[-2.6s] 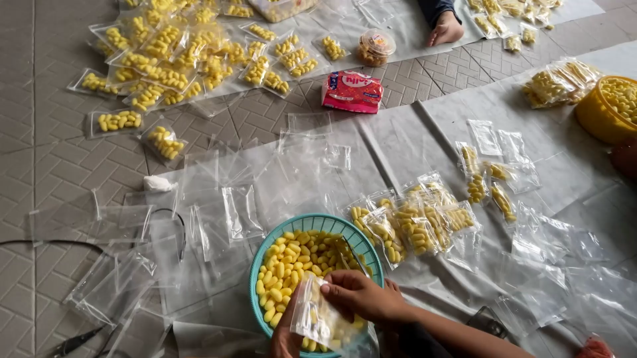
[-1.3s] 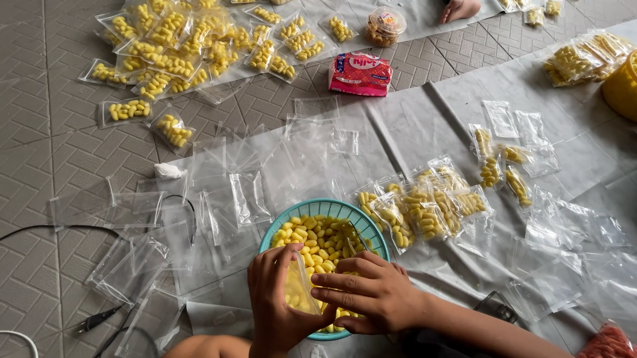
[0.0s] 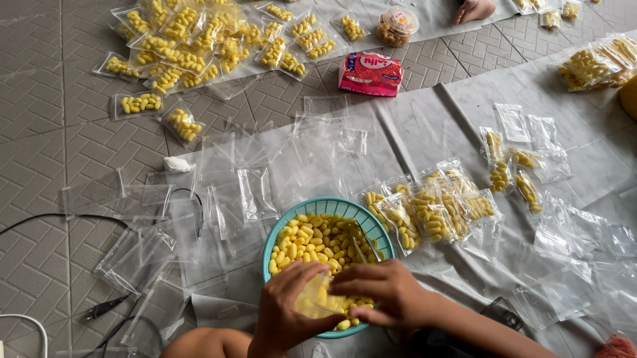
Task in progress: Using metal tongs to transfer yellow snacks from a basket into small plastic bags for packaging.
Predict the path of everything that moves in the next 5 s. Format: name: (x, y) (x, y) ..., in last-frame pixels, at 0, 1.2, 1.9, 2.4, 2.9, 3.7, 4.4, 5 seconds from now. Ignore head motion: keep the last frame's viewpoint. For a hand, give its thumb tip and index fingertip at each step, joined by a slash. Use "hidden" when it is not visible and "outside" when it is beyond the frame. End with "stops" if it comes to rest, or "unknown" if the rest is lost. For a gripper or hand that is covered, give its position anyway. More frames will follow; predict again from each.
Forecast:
metal tongs: (364, 244) (376, 230) (354, 268) (370, 242) (355, 269) (360, 239) (365, 230) (368, 233)
small clear plastic bag: (318, 297) (293, 284) (303, 281) stops
left hand: (350, 315)/(327, 269) (322, 299)/(273, 273) (325, 291)/(289, 257) (324, 300)/(288, 257) (323, 295)/(288, 257) (324, 300)/(288, 257) (321, 286)/(285, 256) (321, 288)/(286, 256)
right hand: (349, 315)/(331, 295) (381, 244)/(389, 227) (383, 287)/(371, 256) (376, 256)/(377, 240) (381, 290)/(371, 259) (365, 253)/(363, 231) (370, 247)/(373, 227) (371, 245)/(371, 226)

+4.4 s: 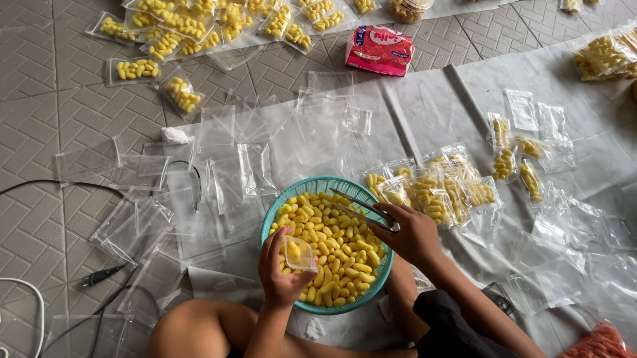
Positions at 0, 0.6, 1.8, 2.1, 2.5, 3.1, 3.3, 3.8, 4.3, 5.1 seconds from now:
metal tongs: (364, 210) (367, 213) (348, 211) (362, 221) (360, 219) (353, 230) (351, 251) (344, 219) (348, 230) (347, 235)
right hand: (369, 227)/(373, 207) (370, 225)/(371, 206) (352, 223)/(356, 207) (379, 238)/(376, 217) (379, 238)/(375, 217) (369, 244)/(365, 226) (373, 266)/(364, 243) (354, 233)/(356, 214) (368, 248)/(365, 224) (354, 249)/(356, 228)

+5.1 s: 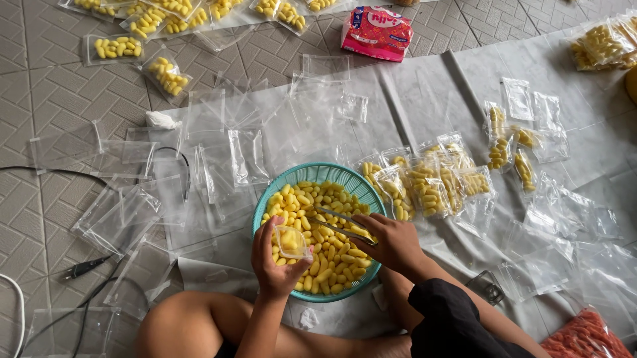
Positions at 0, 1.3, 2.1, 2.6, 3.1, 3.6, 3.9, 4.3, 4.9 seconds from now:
metal tongs: (342, 225) (354, 213) (355, 259) (380, 224) (369, 217) (367, 208) (361, 207) (377, 238) (362, 213)
small clear plastic bag: (291, 243) (291, 243) (304, 252) (300, 244) (298, 245) (298, 245) (303, 246) (305, 242) (300, 246)
left hand: (312, 256)/(272, 222) (313, 246)/(275, 218) (331, 263)/(303, 228) (311, 246)/(278, 222) (316, 251)/(277, 221) (317, 252)/(278, 223) (321, 256)/(285, 222) (318, 248)/(285, 224) (321, 258)/(277, 224)
right hand: (349, 239)/(352, 218) (366, 232)/(367, 207) (366, 270)/(364, 254) (394, 238)/(394, 216) (382, 235)/(380, 210) (376, 222)/(379, 200) (367, 219)/(370, 202) (398, 254)/(391, 229) (364, 225)/(369, 208)

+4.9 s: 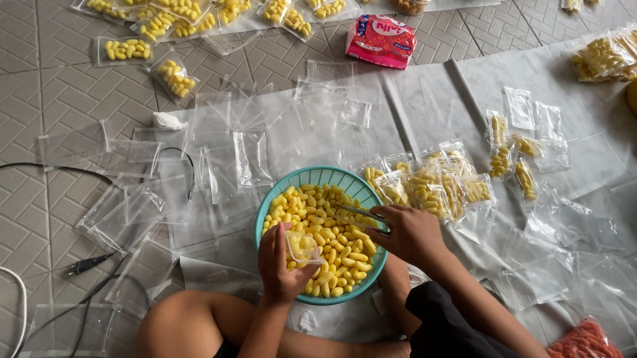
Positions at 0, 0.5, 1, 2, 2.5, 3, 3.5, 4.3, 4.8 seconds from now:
metal tongs: (364, 218) (367, 227) (349, 240) (363, 251) (352, 267) (352, 258) (364, 217) (339, 236) (339, 236)
small clear plastic bag: (303, 249) (299, 246) (300, 248) (297, 248) (305, 254) (312, 256) (283, 247) (315, 281) (320, 291)
left hand: (322, 261)/(280, 226) (312, 251)/(277, 224) (315, 251)/(279, 223) (314, 249)/(277, 223) (324, 251)/(291, 231) (331, 260)/(308, 228) (283, 242)/(271, 234) (327, 263)/(321, 259) (322, 260)/(319, 270)
right hand: (366, 229)/(371, 212) (382, 245)/(380, 220) (371, 262)/(367, 229) (383, 269)/(380, 242) (363, 276)/(362, 263) (361, 269)/(362, 252) (375, 235)/(372, 215) (333, 256)/(344, 268) (330, 261)/(351, 269)

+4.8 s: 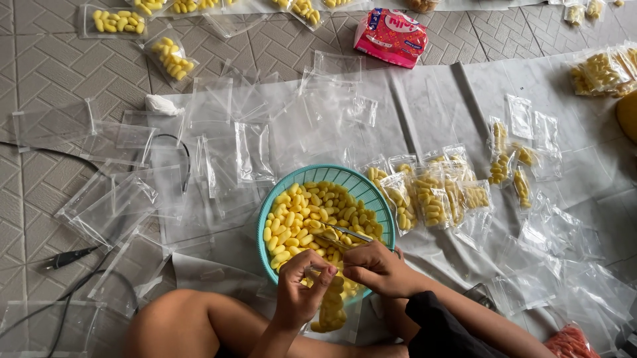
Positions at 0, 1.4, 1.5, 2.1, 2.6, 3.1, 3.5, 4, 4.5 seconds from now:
metal tongs: (346, 239) (346, 239) (346, 239) (346, 239) (346, 239) (346, 239) (350, 240) (356, 230) (366, 230)
small clear plastic bag: (329, 298) (361, 218) (412, 195) (443, 207) stops
small clear plastic bag: (253, 151) (253, 151) (253, 151) (222, 166) (238, 169) (317, 253) (313, 256) (301, 240) (293, 237)
left hand: (334, 267)/(329, 277) (304, 248)/(299, 219) (262, 204)/(263, 190) (213, 195)/(210, 197) (218, 198)/(219, 201) (343, 283)/(287, 202) (328, 269)/(303, 222) (314, 259)/(282, 217) (317, 249)/(274, 212)
right hand: (342, 268)/(362, 277) (395, 233)/(387, 229) (438, 212)/(434, 209) (465, 209)/(475, 197) (348, 234)/(337, 217) (342, 267)/(353, 269) (357, 261)/(364, 231) (362, 244)/(362, 222) (374, 249)/(378, 220)

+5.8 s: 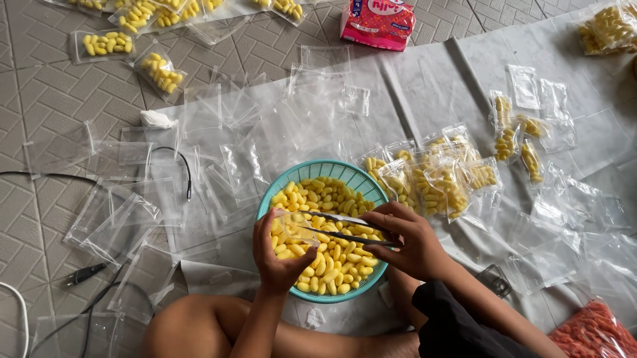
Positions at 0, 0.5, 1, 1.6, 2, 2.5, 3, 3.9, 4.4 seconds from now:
metal tongs: (350, 228) (354, 216) (357, 215) (361, 220) (366, 190) (359, 209) (364, 201) (360, 188) (367, 218)
right hand: (365, 247)/(362, 213) (366, 231)/(363, 213) (364, 235)/(366, 202) (373, 236)/(369, 208) (375, 206)/(374, 181) (371, 223)/(368, 195) (373, 215)/(367, 192) (367, 205)/(367, 180) (378, 235)/(375, 205)

